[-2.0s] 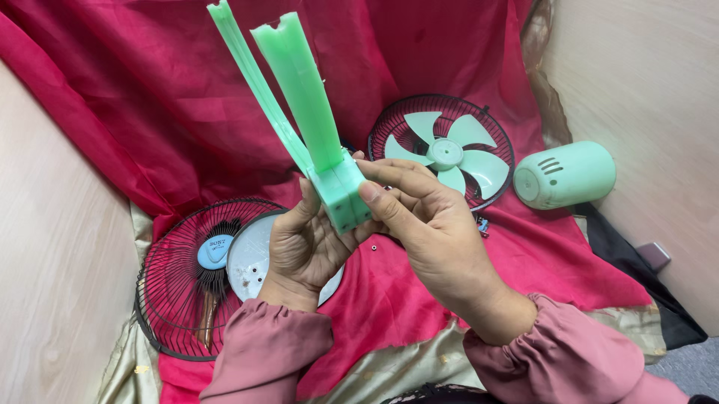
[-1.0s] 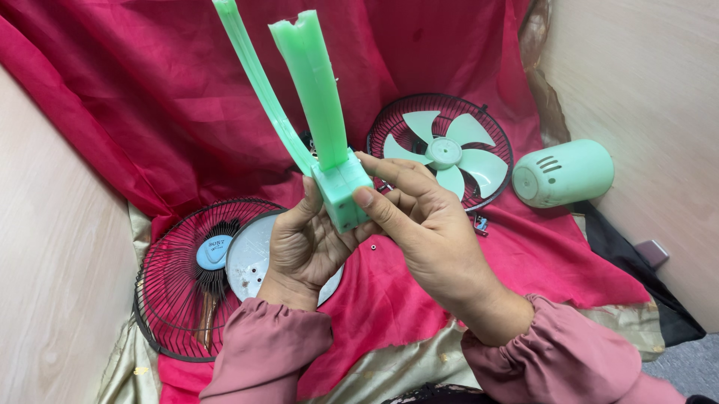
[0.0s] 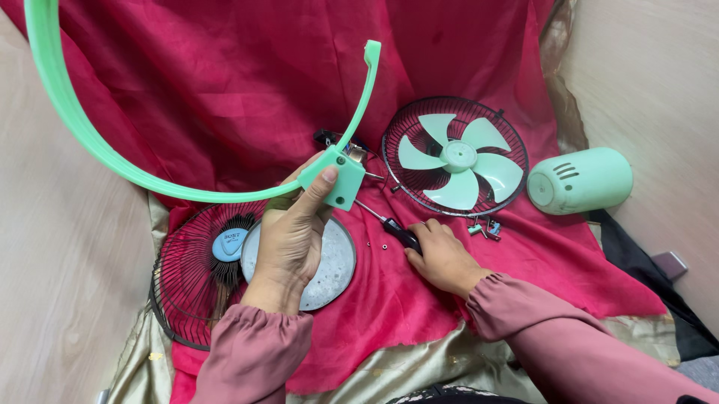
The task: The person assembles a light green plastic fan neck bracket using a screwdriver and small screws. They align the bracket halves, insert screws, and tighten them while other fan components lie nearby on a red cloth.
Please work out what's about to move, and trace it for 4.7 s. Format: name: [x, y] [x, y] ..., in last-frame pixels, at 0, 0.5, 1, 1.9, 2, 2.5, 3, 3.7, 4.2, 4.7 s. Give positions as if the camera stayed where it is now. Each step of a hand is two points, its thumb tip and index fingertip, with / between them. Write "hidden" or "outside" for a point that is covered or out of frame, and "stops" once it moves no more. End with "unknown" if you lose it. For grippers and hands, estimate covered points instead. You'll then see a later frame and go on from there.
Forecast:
light green curved fan bracket: [312, 177] [308, 169] [282, 165] [285, 170] [285, 171] [284, 171] [279, 171] [277, 181] [280, 182] [284, 183]
black-handled screwdriver: [395, 230] [415, 181] [415, 163] [392, 175] [391, 172] [386, 184] [393, 183] [390, 193] [391, 202] [394, 207]
left hand: [328, 175]/[330, 154] [321, 167]/[308, 145] [298, 160]/[280, 143] [303, 168]/[285, 151] [305, 169]/[286, 152] [306, 170]/[287, 153] [299, 171]/[285, 155] [298, 181]/[279, 163] [298, 184]/[281, 166] [304, 188]/[283, 167]
right hand: [409, 253]/[411, 230] [422, 194]/[420, 205] [436, 186]/[426, 154] [413, 206]/[393, 168] [418, 203]/[393, 168] [412, 197]/[408, 192] [415, 211]/[408, 170] [424, 221]/[422, 199] [414, 237]/[424, 215] [400, 259]/[406, 203]

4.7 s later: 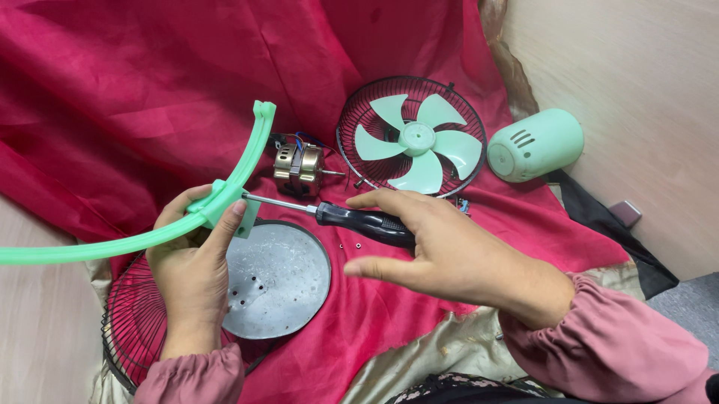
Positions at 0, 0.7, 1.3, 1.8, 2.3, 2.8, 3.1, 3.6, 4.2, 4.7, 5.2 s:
light green curved fan bracket: [218, 205] [233, 207] [233, 205] [221, 208] [220, 212] [229, 214] [233, 209] [237, 204] [241, 200] [234, 160] [231, 157]
black-handled screwdriver: [335, 215] [336, 232] [347, 230] [334, 231] [334, 217] [337, 229] [338, 230] [350, 219] [352, 210] [371, 149] [366, 161]
left hand: [241, 207]/[213, 188] [255, 210]/[230, 189] [255, 210]/[235, 187] [242, 210]/[218, 190] [243, 215]/[217, 196] [250, 216]/[224, 197] [253, 213]/[229, 192] [257, 209]/[231, 187] [263, 203]/[238, 182] [252, 162]/[225, 139] [249, 158]/[223, 135]
right hand: [352, 270]/[351, 206] [345, 282]/[335, 212] [367, 225]/[356, 235] [367, 262]/[354, 234] [361, 236]/[355, 210] [356, 255]/[345, 226] [353, 283]/[350, 225] [374, 250]/[370, 217] [380, 197]/[367, 195] [398, 175]/[399, 136] [393, 188]/[395, 149]

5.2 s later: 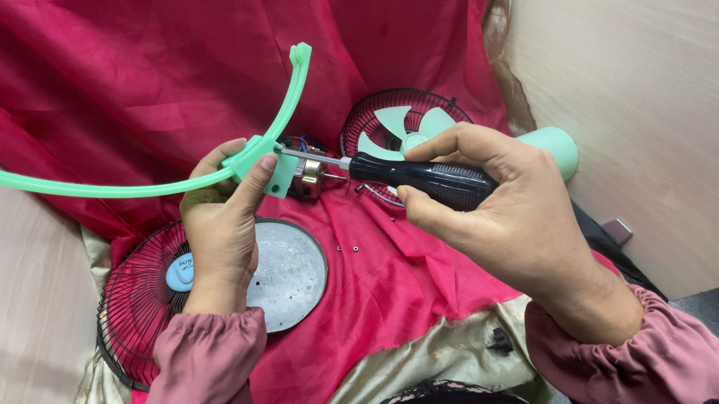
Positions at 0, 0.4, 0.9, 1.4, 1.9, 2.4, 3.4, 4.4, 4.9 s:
light green curved fan bracket: [249, 160] [252, 165] [259, 171] [236, 182] [234, 189] [208, 177] [223, 199] [234, 200] [232, 199]
black-handled screwdriver: [382, 171] [376, 180] [378, 176] [357, 201] [347, 219] [336, 209] [345, 224] [357, 225] [354, 216]
left hand: [267, 162]/[243, 139] [269, 170]/[247, 146] [276, 176]/[259, 153] [255, 187]/[235, 162] [253, 192]/[232, 170] [232, 181]/[209, 155] [245, 201]/[227, 178] [256, 204]/[236, 180] [254, 202]/[229, 180]
right hand: [406, 198]/[410, 161] [399, 211]/[393, 173] [416, 156]/[408, 182] [388, 224]/[383, 206] [386, 249]/[372, 227] [369, 246]/[356, 205] [379, 253]/[351, 208] [374, 257]/[376, 228] [386, 248]/[374, 208]

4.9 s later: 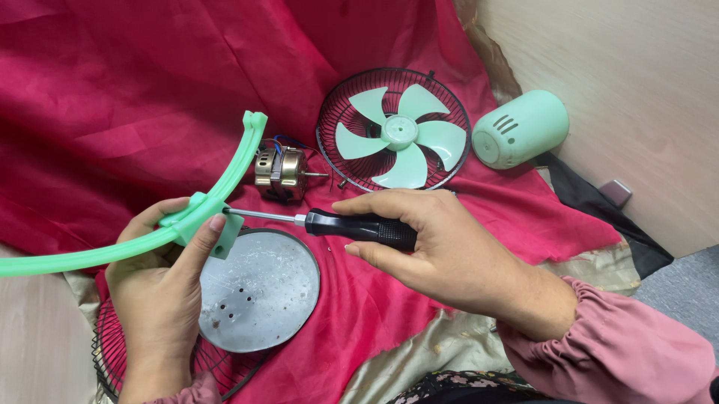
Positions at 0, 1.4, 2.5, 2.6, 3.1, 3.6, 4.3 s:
light green curved fan bracket: [194, 220] [171, 182] [196, 222] [199, 222] [195, 214] [200, 220] [188, 223]
black-handled screwdriver: [322, 222] [300, 179] [304, 215] [305, 232] [308, 221] [308, 232] [320, 235]
left hand: [219, 220]/[188, 199] [189, 177]/[160, 159] [216, 217]/[193, 204] [219, 220]/[195, 206] [212, 215]/[190, 201] [218, 218]/[198, 204] [211, 228]/[190, 206]
right hand: [360, 253]/[344, 210] [329, 208]/[317, 162] [330, 238]/[320, 216] [325, 258]/[310, 226] [331, 229]/[315, 215] [332, 263]/[318, 220] [351, 207]/[331, 245]

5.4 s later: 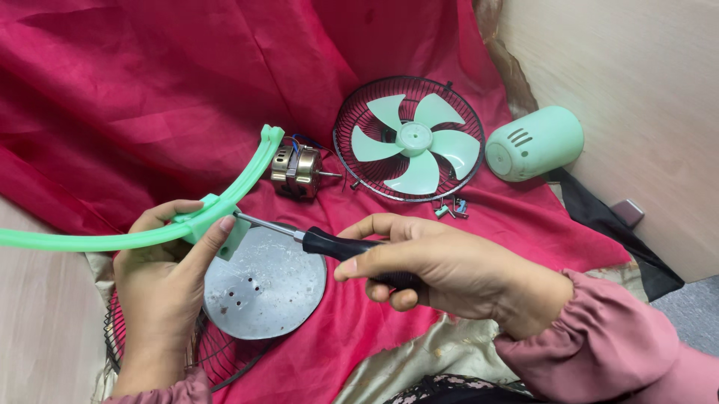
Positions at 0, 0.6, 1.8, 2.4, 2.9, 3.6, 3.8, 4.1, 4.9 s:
right hand: [349, 264]/[335, 248] [351, 275]/[339, 238] [358, 257]/[341, 255] [357, 247]/[331, 251] [362, 271]/[353, 226] [367, 262]/[352, 246] [348, 262]/[337, 220] [366, 235]/[339, 239] [384, 222]/[364, 256]

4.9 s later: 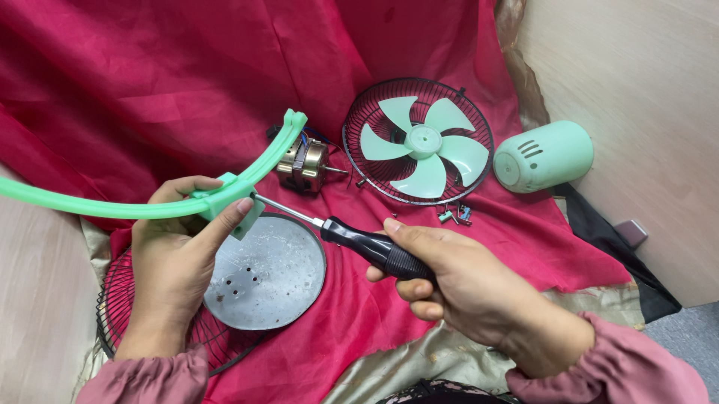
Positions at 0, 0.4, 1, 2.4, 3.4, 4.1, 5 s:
light green curved fan bracket: [225, 199] [229, 200] [251, 200] [247, 200] [244, 204] [245, 186] [229, 192]
black-handled screwdriver: [345, 236] [347, 238] [364, 242] [350, 238] [359, 230] [354, 225] [349, 223]
left hand: [245, 202]/[223, 182] [248, 203]/[226, 185] [269, 207]/[250, 184] [260, 206]/[244, 183] [261, 204]/[244, 187] [261, 191]/[242, 173] [246, 194]/[233, 184]
right hand: [402, 223]/[378, 255] [381, 266]/[377, 263] [396, 245]/[381, 257] [369, 261]/[360, 228] [386, 274]/[364, 215] [372, 256]/[357, 220] [387, 272]/[358, 214]

